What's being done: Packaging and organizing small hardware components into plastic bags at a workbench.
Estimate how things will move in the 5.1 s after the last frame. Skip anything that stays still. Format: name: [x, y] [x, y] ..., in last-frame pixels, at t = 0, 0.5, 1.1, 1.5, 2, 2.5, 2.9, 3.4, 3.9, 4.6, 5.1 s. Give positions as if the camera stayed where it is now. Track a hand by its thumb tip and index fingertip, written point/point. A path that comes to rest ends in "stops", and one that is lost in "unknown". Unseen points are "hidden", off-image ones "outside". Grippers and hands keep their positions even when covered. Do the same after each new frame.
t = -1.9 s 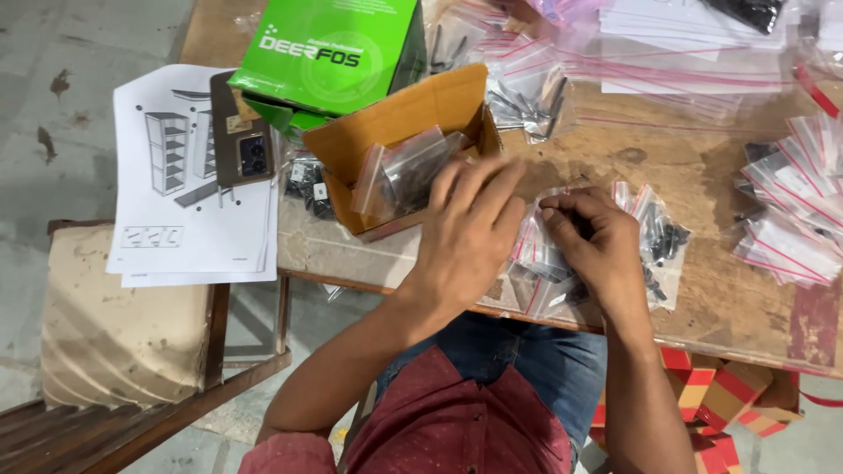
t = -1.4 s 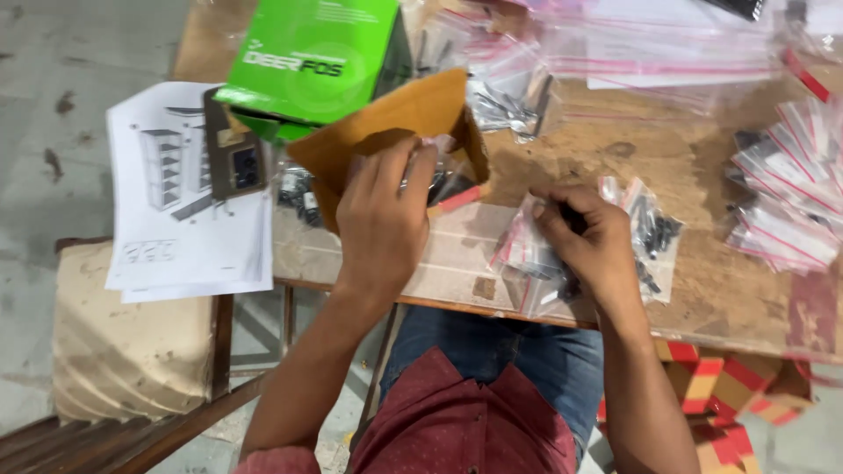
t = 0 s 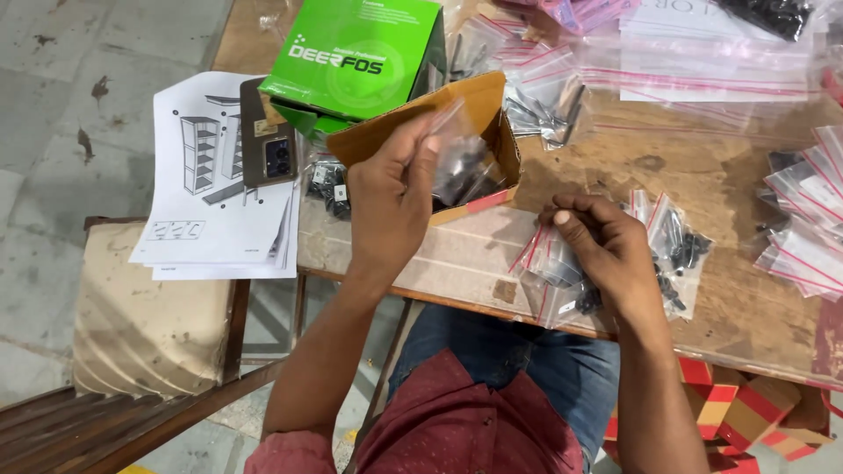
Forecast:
small zip bag of black hardware: [450, 142] [428, 160] [428, 160] [428, 160] hidden hidden hidden hidden hidden hidden hidden
small zip bag of black hardware: hidden hidden [634, 280] [631, 281] [594, 262] [431, 178] [435, 183] hidden hidden hidden hidden
small zip bag of black hardware: hidden hidden [570, 284] [571, 281] [544, 288] [543, 288] [552, 296] [477, 191] [475, 167] [470, 155] [470, 155]
small zip bag of black hardware: hidden hidden hidden hidden hidden hidden [685, 246] [685, 246] [685, 246] [668, 232] [732, 219]
left hand: [437, 143]/[447, 111] [556, 289]/[552, 229] [578, 327]/[537, 268] [559, 297]/[539, 265] [559, 296]/[539, 267] [560, 305]/[549, 289] [553, 307]/[543, 293] [468, 190]/[460, 178] [502, 234]/[490, 187] [583, 310]/[590, 256] [575, 293]/[561, 235]
right hand: [560, 219]/[554, 201] [590, 203]/[572, 189] [686, 270]/[690, 251] [617, 327]/[641, 304] [668, 257]/[671, 252] [487, 172]/[481, 151] [557, 261]/[555, 242] [601, 281]/[604, 267] [602, 280]/[605, 267] [642, 265]/[693, 226] [736, 231]/[729, 227]

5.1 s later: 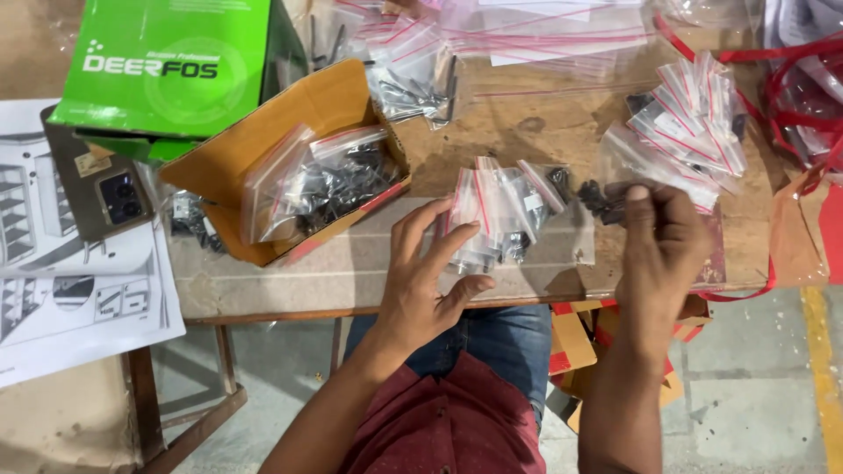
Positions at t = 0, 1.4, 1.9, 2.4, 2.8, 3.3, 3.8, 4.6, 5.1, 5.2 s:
small zip bag of black hardware: [622, 182] [349, 186] [349, 186] hidden hidden hidden hidden hidden hidden hidden
small zip bag of black hardware: [545, 188] [559, 194] [579, 172] [337, 192] [337, 192] [337, 192] [337, 192] hidden hidden hidden
small zip bag of black hardware: hidden hidden hidden hidden [543, 219] [601, 184] [368, 172] [295, 224] [291, 231] [291, 231]
left hand: [496, 283]/[473, 225] [502, 270]/[488, 226] [502, 271]/[488, 225] [498, 281]/[485, 232] [499, 281]/[490, 233] [498, 276]/[486, 231] [496, 283]/[483, 235] [494, 291]/[486, 254] [497, 281]/[492, 231] [499, 282]/[497, 227]
right hand: [627, 193]/[620, 190] [555, 229]/[571, 181] [632, 149]/[621, 160] [436, 144]/[432, 127] [538, 259]/[545, 202] [622, 192]/[624, 191] [436, 131]/[441, 131] [352, 215]/[294, 190] [550, 253]/[550, 195] [551, 239]/[549, 198]

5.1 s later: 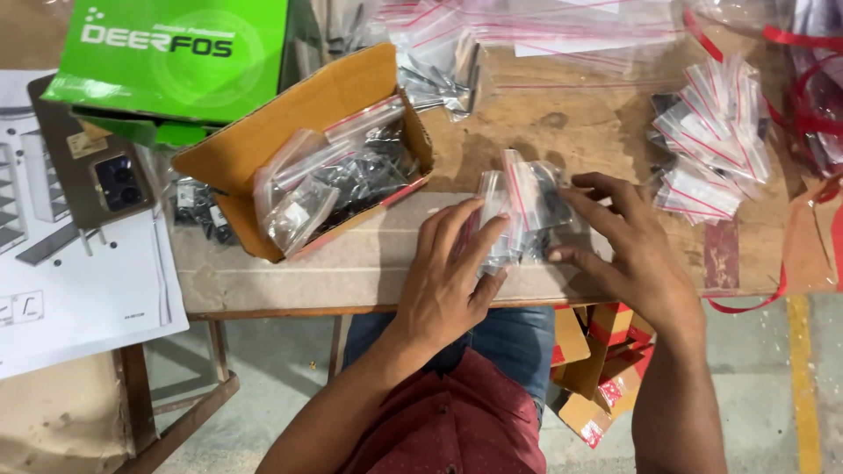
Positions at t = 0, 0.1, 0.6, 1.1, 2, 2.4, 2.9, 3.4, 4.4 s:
small zip bag of black hardware: [537, 195] [536, 188] [533, 141] [310, 185] [310, 185] hidden hidden hidden hidden
small zip bag of black hardware: hidden hidden hidden hidden [580, 168] [368, 141] [378, 162] [378, 162] hidden
small zip bag of black hardware: hidden hidden hidden hidden hidden hidden [529, 228] [553, 229] [366, 166]
left hand: [504, 271]/[504, 219] [506, 272]/[509, 216] [509, 269]/[508, 216] [501, 277]/[505, 224] [507, 277]/[523, 225] [503, 278]/[522, 226] [505, 280]/[516, 231] [508, 275]/[527, 221] [501, 287]/[512, 237]
right hand: [560, 244]/[565, 185] [560, 230]/[561, 188] [583, 126]/[572, 125] [472, 147]/[472, 127] [608, 156]/[594, 152] [388, 118]/[382, 102] [545, 232]/[541, 192] [572, 232]/[563, 212] [386, 146]/[373, 117]

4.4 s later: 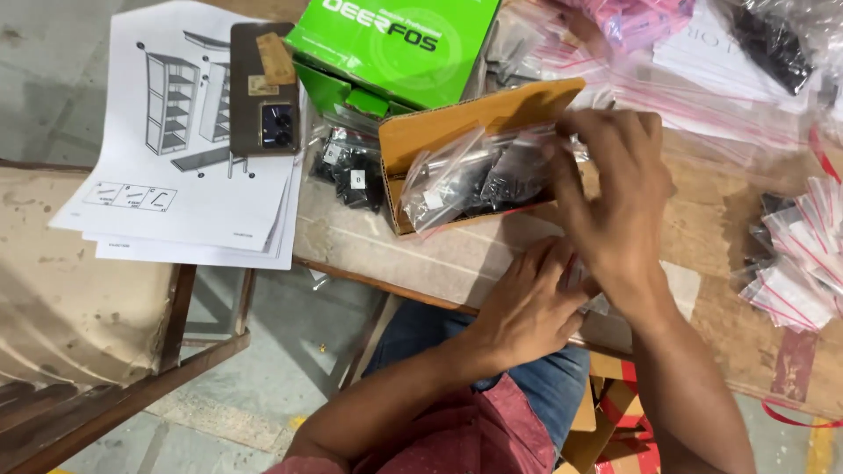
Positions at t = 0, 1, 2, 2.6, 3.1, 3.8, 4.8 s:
small zip bag of black hardware: hidden [610, 264] [504, 167] [511, 165] [511, 165] hidden hidden
small zip bag of black hardware: hidden hidden hidden [609, 267] [618, 259] [495, 171] [486, 188]
left hand: [579, 316]/[609, 271] [591, 307]/[607, 258] [577, 311]/[591, 269] [588, 306]/[594, 262] [582, 311]/[613, 257] [576, 317]/[603, 274] [579, 313]/[619, 266]
right hand: [548, 156]/[550, 128] [618, 290]/[635, 242] [527, 156]/[542, 123] [615, 306]/[625, 249] [650, 263]/[639, 254] [525, 155]/[529, 138] [635, 290]/[640, 250]

